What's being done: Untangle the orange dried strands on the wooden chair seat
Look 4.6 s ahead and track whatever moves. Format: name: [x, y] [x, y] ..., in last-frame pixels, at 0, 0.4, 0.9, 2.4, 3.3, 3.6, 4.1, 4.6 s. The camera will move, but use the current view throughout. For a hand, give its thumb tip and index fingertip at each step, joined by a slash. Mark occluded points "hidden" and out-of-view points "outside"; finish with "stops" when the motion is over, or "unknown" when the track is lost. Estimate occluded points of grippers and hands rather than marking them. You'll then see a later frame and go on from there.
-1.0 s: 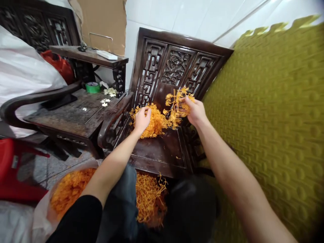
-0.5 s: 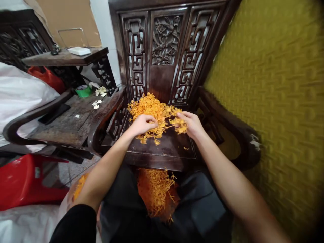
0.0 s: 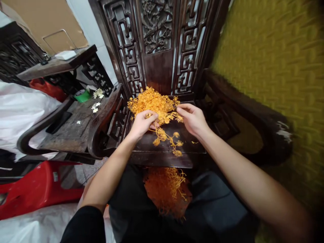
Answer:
orange branching sprig: [165, 132] [162, 133] [166, 141] [153, 145] [157, 135] [156, 135] [163, 133] [167, 140]
left hand: [161, 115]/[157, 117] [165, 123]/[159, 122] [171, 118]/[168, 122] [168, 131]/[162, 134] [155, 109]/[152, 116] [157, 107]/[154, 115] [166, 119]/[160, 115] [161, 120]/[153, 113]
right hand: [176, 108]/[178, 107] [171, 110]/[171, 108] [180, 103]/[172, 108] [160, 118]/[166, 124] [167, 109]/[169, 119] [153, 125]/[157, 121] [163, 112]/[163, 116] [184, 100]/[187, 107]

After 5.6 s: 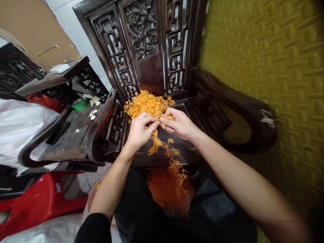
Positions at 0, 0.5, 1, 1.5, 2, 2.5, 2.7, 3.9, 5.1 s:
orange branching sprig: [161, 143] [156, 142] [154, 134] [166, 125] [149, 140] [142, 136] [144, 136] [142, 145] [149, 135]
left hand: [159, 122]/[161, 123] [145, 115]/[145, 117] [152, 113]/[152, 115] [171, 157]/[170, 153] [149, 114]/[149, 123] [124, 106]/[129, 115] [124, 107]/[132, 116] [152, 130]/[149, 134] [146, 117]/[145, 123]
right hand: [159, 120]/[165, 120] [159, 123]/[168, 123] [153, 122]/[152, 121] [175, 101]/[175, 107] [176, 103]/[176, 110] [175, 108]/[170, 106] [149, 140]/[149, 130] [170, 111]/[169, 114] [181, 99]/[174, 113]

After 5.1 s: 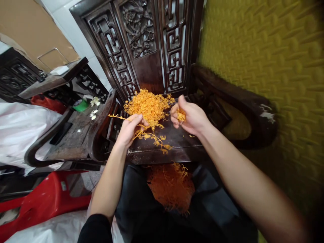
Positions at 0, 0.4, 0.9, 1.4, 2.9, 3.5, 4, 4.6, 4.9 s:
orange branching sprig: [147, 134] [152, 135] [149, 135] [145, 139] [157, 143] [152, 145] [144, 143] [141, 144] [147, 144]
left hand: [144, 116]/[143, 121] [156, 124]/[146, 134] [159, 120]/[152, 118] [156, 127]/[148, 127] [152, 120]/[151, 116] [151, 120]/[150, 117] [143, 117]/[143, 112] [143, 116]/[142, 112] [146, 117]/[146, 112]
right hand: [177, 96]/[171, 110] [159, 113]/[162, 123] [164, 107]/[164, 110] [187, 99]/[187, 98] [175, 107]/[174, 101] [177, 95]/[174, 102] [164, 122]/[170, 116] [175, 112]/[174, 108] [166, 117]/[164, 114]

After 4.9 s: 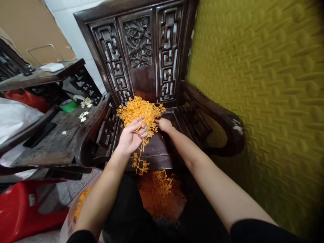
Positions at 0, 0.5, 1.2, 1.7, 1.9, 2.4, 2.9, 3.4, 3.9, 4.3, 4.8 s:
orange branching sprig: [141, 148] [138, 147] [145, 144] [150, 146] [157, 148] [141, 146] [134, 141] [142, 131] [146, 136] [148, 140] [149, 145]
left hand: [143, 122]/[142, 118] [140, 122]/[141, 118] [150, 125]/[148, 122] [158, 127]/[156, 125] [164, 131]/[160, 130] [141, 120]/[137, 120] [121, 115]/[122, 117] [97, 144]/[125, 138] [145, 140]/[145, 128] [147, 124]/[144, 125] [148, 125]/[145, 128]
right hand: [157, 124]/[155, 121] [164, 123]/[165, 123] [156, 99]/[148, 112] [161, 98]/[159, 113] [166, 94]/[165, 109] [167, 98]/[166, 107] [134, 134]/[140, 141] [153, 123]/[158, 128] [149, 131]/[156, 136] [152, 135]/[152, 132] [151, 125]/[155, 128]

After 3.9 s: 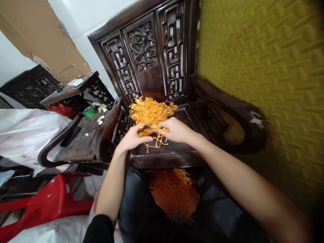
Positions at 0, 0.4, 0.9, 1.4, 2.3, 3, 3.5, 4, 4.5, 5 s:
orange branching sprig: [153, 135] [155, 139] [156, 143] [153, 140] [154, 147] [147, 145] [141, 147] [150, 139] [147, 132] [147, 137]
left hand: [152, 138]/[152, 127] [152, 123]/[151, 125] [153, 124]/[151, 127] [148, 121]/[149, 123] [148, 121]/[145, 129] [146, 122]/[145, 128] [141, 124]/[142, 126] [148, 126]/[146, 133] [142, 118]/[142, 120] [149, 120]/[143, 121]
right hand: [156, 130]/[163, 134] [159, 134]/[160, 131] [157, 124]/[162, 127] [166, 112]/[163, 113] [158, 106]/[159, 113] [159, 109]/[156, 114] [181, 93]/[179, 97] [149, 122]/[148, 115] [151, 120]/[147, 114] [151, 124]/[147, 122]

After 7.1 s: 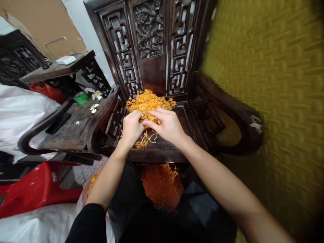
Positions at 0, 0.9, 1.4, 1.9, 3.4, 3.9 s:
orange branching sprig: [145, 136] [148, 137] [143, 135] [146, 136] [141, 131] [143, 121]
left hand: [143, 118]/[143, 122] [151, 116]/[146, 116] [143, 108]/[143, 117] [145, 109]/[143, 114] [130, 99]/[133, 103] [103, 102]/[126, 120]
right hand: [147, 120]/[146, 113] [168, 98]/[165, 97] [159, 105]/[158, 104] [153, 109]/[156, 112] [160, 107]/[157, 104] [161, 112]/[155, 110]

